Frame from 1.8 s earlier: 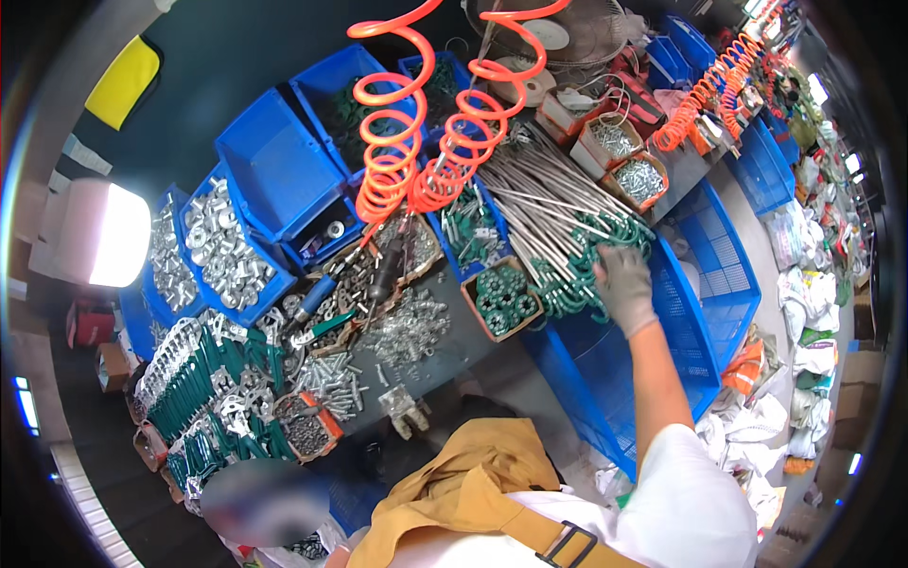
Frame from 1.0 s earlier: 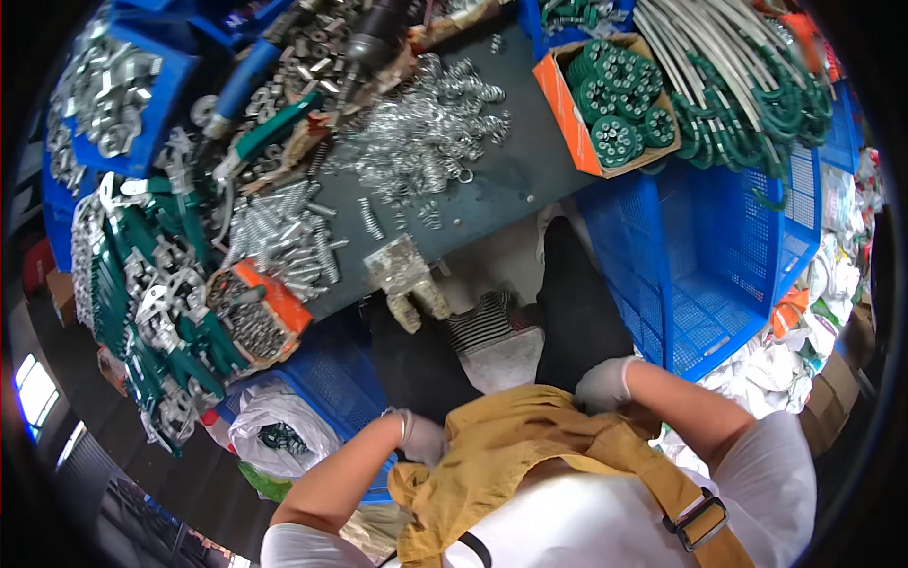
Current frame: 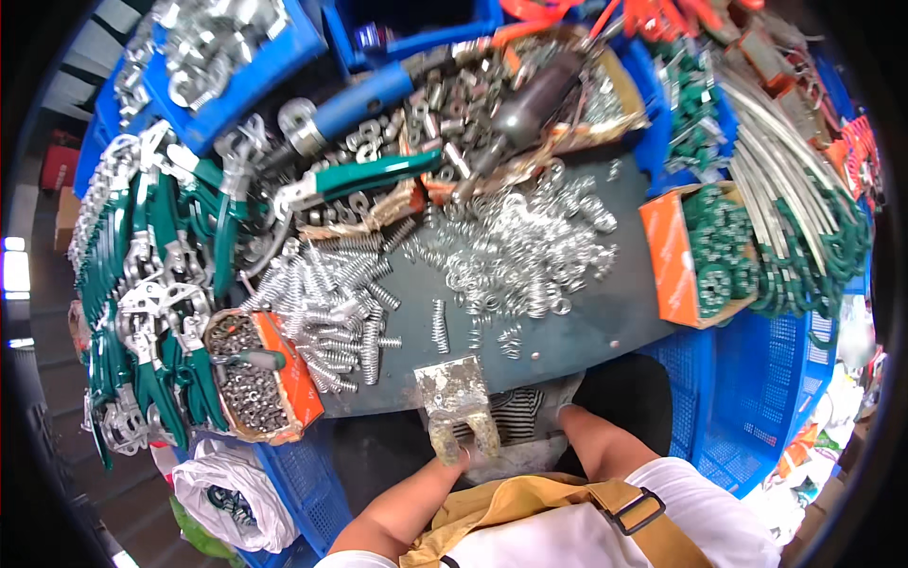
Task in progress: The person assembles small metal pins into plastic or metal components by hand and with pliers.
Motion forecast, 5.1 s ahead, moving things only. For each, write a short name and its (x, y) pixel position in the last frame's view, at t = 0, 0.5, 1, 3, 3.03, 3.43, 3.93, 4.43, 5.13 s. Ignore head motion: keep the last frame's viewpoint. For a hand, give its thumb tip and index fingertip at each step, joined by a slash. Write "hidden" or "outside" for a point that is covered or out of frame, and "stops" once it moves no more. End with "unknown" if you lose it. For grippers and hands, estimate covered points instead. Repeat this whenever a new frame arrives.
grey stool with striped cloth: (514, 433) (522, 415) hidden hidden hidden hidden hidden hidden hidden
left hand: (501, 469)/(499, 441) (511, 426)/(508, 410) (484, 502)/(484, 487) (570, 205)/(572, 188) (583, 218)/(585, 199) (608, 198)/(601, 196) (605, 157)/(585, 179) (602, 142)/(602, 151) (608, 279)/(586, 202)
right hand: (538, 438)/(533, 432) (572, 348)/(567, 332) (570, 148)/(561, 152) (582, 202)/(584, 193) (587, 197)/(586, 193) (608, 179)/(600, 186) (608, 186)/(613, 188) (625, 204)/(638, 181) (622, 245)/(608, 257)

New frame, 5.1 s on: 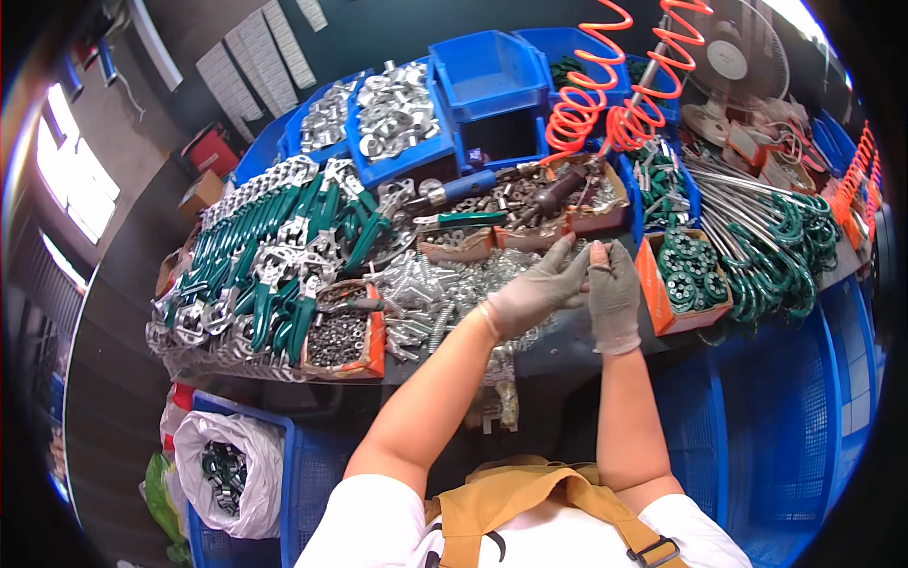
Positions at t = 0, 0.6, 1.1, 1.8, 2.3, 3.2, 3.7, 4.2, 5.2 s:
left hand: (586, 267)/(578, 239) (567, 290)/(570, 247) (520, 289)/(524, 250) (487, 270)/(516, 246) (522, 317)/(518, 274) (526, 339)/(518, 298) (481, 321)/(494, 287) (435, 339)/(439, 289) (523, 335)/(537, 301)
right hand: (592, 246)/(590, 264) (570, 238)/(580, 250) (559, 246)/(553, 259) (529, 279)/(544, 277) (535, 275)/(548, 277) (537, 273)/(549, 279) (511, 308)/(527, 309) (488, 313)/(483, 298) (523, 288)/(516, 275)

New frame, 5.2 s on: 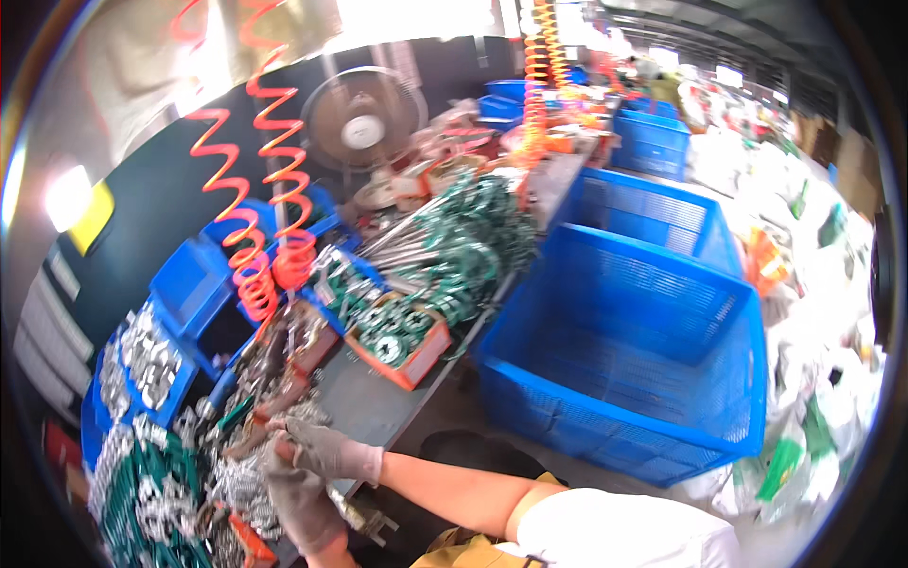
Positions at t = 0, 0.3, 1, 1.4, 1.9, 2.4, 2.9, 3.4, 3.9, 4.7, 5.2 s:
grey work glove: (301, 500) (312, 439) (292, 250) (293, 259) (288, 289) stops
left hand: (291, 463)/(285, 437) (325, 476)/(305, 442) (306, 509)/(308, 499) (316, 436)/(308, 417) (324, 414)/(319, 408) (317, 383)/(312, 366) (322, 388)/(325, 382) (319, 388)/(321, 390) (326, 358)/(320, 360) (305, 404)/(300, 394) (312, 400)/(309, 391)
right hand: (284, 433)/(279, 427) (296, 370)/(299, 372) (297, 285)/(290, 271) (296, 288)/(293, 274) (324, 389)/(320, 376) (330, 376)/(330, 368) (349, 388)/(337, 370) (344, 397)/(337, 381) (331, 357)/(332, 356) (339, 386)/(328, 373) (344, 387)/(336, 374)

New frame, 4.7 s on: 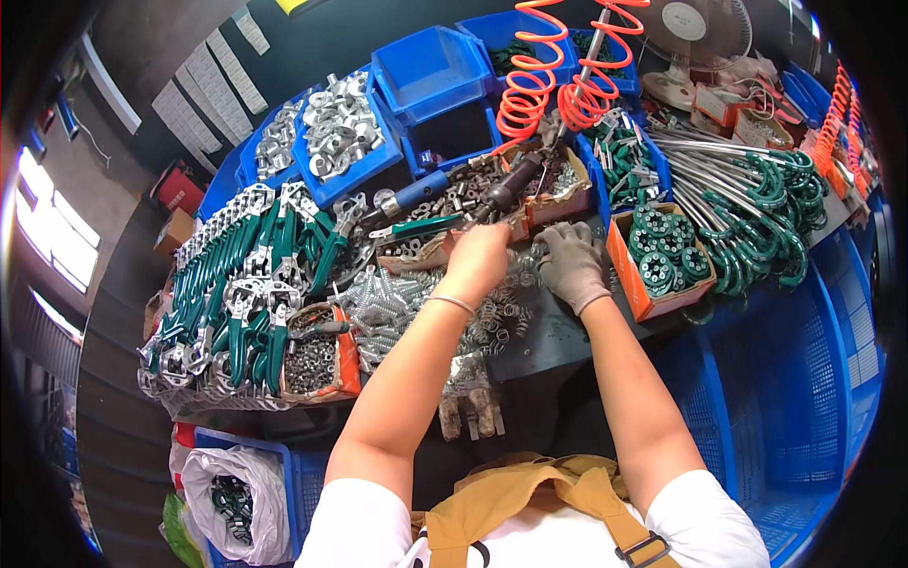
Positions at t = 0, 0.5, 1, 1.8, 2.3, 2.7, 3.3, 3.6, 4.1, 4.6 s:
tangled small steel springs: hidden (541, 263) (560, 248) (569, 235) (570, 239) (570, 243) (568, 246) (570, 243) hidden hidden
left hand: (504, 258)/(505, 244) (515, 258)/(517, 247) (555, 244)/(553, 239) (561, 225)/(566, 228) (563, 230)/(569, 230) (561, 241)/(566, 232) (568, 244)/(571, 237) (569, 230)/(558, 240) (563, 214)/(555, 233) (547, 228)/(544, 222)
right hand: (550, 259)/(546, 238) (555, 263)/(553, 244) (564, 233)/(560, 243) (574, 237)/(575, 230) (579, 238)/(577, 233) (583, 237)/(571, 239) (574, 245)/(570, 244) (574, 253)/(582, 242) (580, 254)/(579, 244) (580, 258)/(584, 235)

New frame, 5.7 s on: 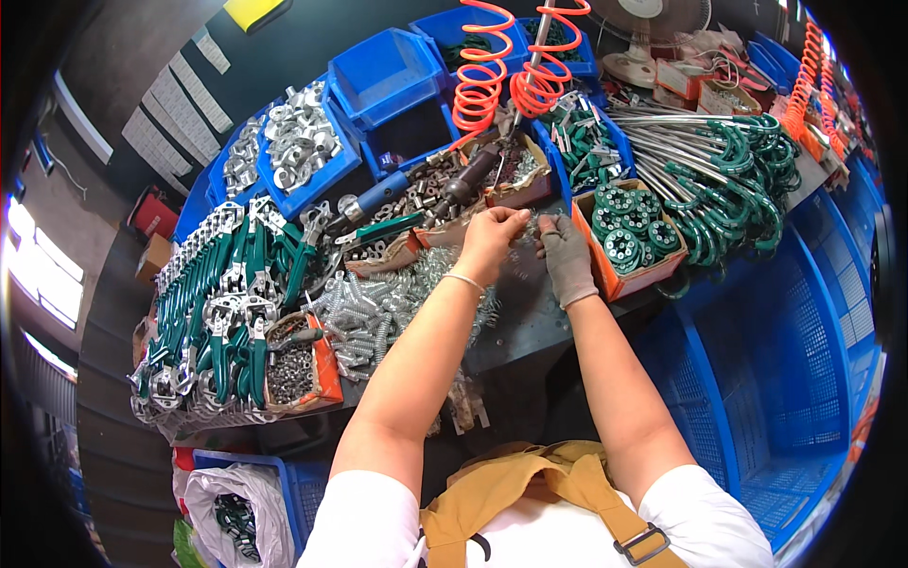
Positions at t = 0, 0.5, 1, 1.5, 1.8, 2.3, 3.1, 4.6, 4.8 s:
left hand: (530, 216)/(528, 218) (507, 222)/(510, 221) (532, 221)/(531, 212) (535, 207)/(536, 205) (524, 200)/(523, 198) (521, 215)/(521, 204) (506, 215)/(507, 212) (529, 217)/(528, 230) (524, 212)/(523, 226)
right hand: (540, 217)/(535, 224) (544, 242)/(543, 225) (539, 216)/(538, 215) (541, 216)/(547, 213) (538, 224)/(539, 211) (544, 259)/(545, 247) (532, 232)/(532, 219) (539, 216)/(539, 212) (531, 218)/(528, 217)

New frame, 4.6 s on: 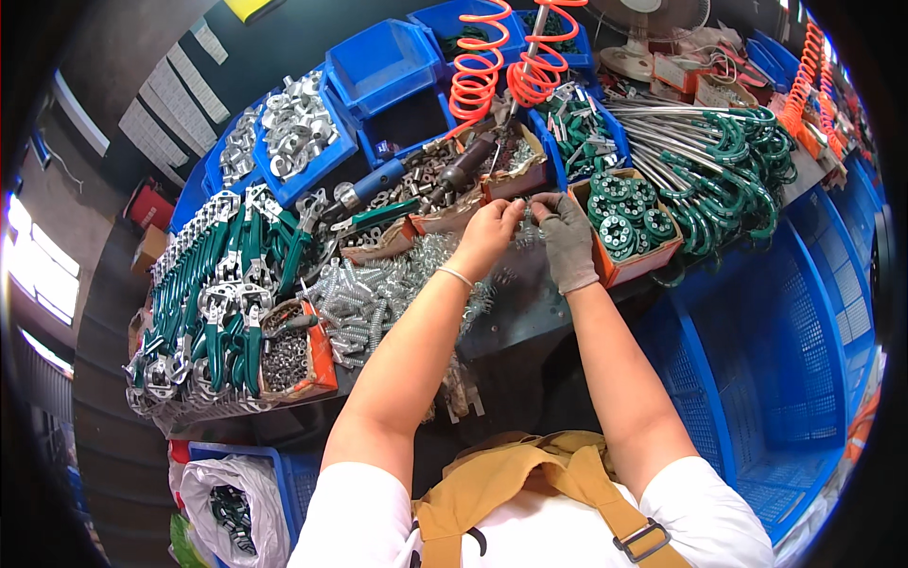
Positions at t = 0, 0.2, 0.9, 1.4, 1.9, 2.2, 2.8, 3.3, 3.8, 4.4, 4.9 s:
tangled small steel springs: hidden hidden hidden hidden hidden hidden (507, 206) (505, 206) (500, 214) (524, 210) (527, 202)
left hand: (524, 205)/(523, 218) (518, 200)/(518, 214) (500, 223)/(492, 201) (506, 203)/(508, 192) (504, 189)/(501, 205) (498, 192)/(485, 205) (493, 209)/(490, 207) (496, 209)/(496, 207) (493, 202)/(493, 207) (511, 200)/(512, 192) (517, 200)/(519, 196)
right hand: (534, 203)/(533, 200) (525, 206)/(523, 205) (530, 207)/(528, 204) (521, 207)/(518, 201) (523, 214)/(516, 202) (525, 224)/(515, 213) (523, 221)/(528, 199) (516, 195)/(507, 200) (511, 227)/(511, 218) (527, 215)/(532, 209) (529, 200)/(530, 204)

